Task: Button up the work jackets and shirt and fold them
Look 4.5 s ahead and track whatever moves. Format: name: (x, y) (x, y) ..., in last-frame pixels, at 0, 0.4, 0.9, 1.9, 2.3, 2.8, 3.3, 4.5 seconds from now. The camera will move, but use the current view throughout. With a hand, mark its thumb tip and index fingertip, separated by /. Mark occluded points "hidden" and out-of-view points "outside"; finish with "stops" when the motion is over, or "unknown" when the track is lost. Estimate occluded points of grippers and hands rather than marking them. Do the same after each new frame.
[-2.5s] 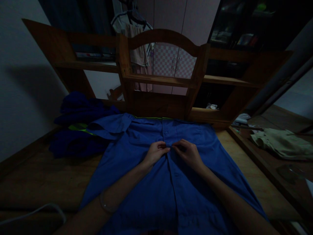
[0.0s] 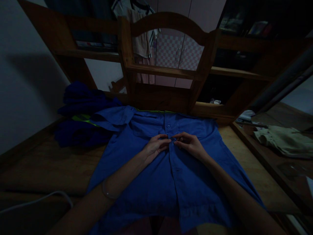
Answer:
left hand: (171, 141)/(168, 136) (173, 142)/(169, 137) (174, 141)/(170, 135) (173, 142)/(169, 136) (172, 144)/(169, 137) (173, 144)/(170, 138) (174, 144)/(171, 138) (177, 143)/(178, 140)
right hand: (176, 143)/(173, 138) (176, 143)/(173, 138) (176, 142)/(173, 138) (177, 141)/(173, 137) (176, 141)/(172, 139) (176, 142)/(172, 139) (175, 141)/(174, 142) (180, 140)/(179, 141)

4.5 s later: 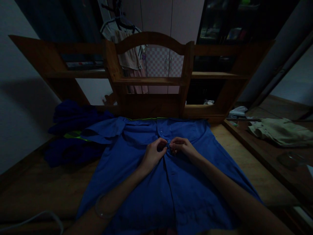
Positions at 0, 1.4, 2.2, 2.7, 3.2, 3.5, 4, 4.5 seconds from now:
blue short-sleeved work shirt: (164, 163) (162, 164) (161, 165) (161, 168) (161, 170) (163, 167) (161, 167) (165, 170)
left hand: (168, 148)/(169, 144) (164, 144)/(164, 143) (163, 144)/(163, 143) (163, 145)/(165, 143) (162, 179)/(170, 176) (168, 177)/(169, 171) (165, 177)/(170, 176) (172, 173)/(173, 171)
right hand: (170, 144)/(171, 145) (177, 138)/(176, 130) unknown

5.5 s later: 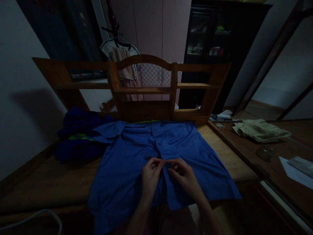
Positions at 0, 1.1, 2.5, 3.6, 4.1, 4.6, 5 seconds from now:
left hand: (164, 161)/(162, 163) (164, 161)/(166, 159) (167, 162)/(167, 162) (162, 160)/(163, 158) (162, 161)/(161, 161) (161, 160)/(159, 156) (161, 161)/(159, 157)
right hand: (171, 170)/(168, 162) (172, 168)/(166, 160) (174, 167)/(170, 158) (168, 162)/(167, 160) (165, 163)/(165, 161) stops

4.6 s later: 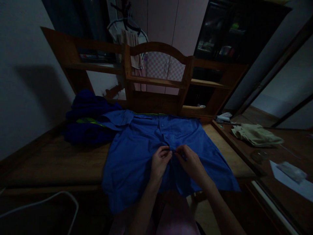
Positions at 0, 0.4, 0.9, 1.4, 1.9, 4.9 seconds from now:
right hand: (177, 154)/(176, 152) (177, 154)/(173, 153) (177, 156)/(174, 151) (178, 156)/(175, 151) (179, 158)/(175, 148) (221, 158)/(219, 157)

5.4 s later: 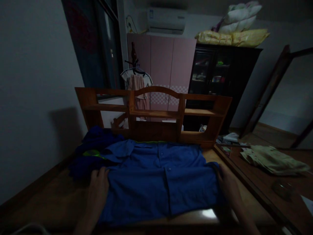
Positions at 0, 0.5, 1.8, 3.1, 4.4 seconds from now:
left hand: (109, 173)/(110, 172) (154, 187)/(155, 183) (174, 200)/(172, 186) (169, 194)/(169, 196) (174, 195)/(176, 193)
right hand: (217, 171)/(215, 166) (188, 186)/(183, 180) (177, 206)/(176, 186) (180, 200)/(176, 194) (179, 198)/(178, 195)

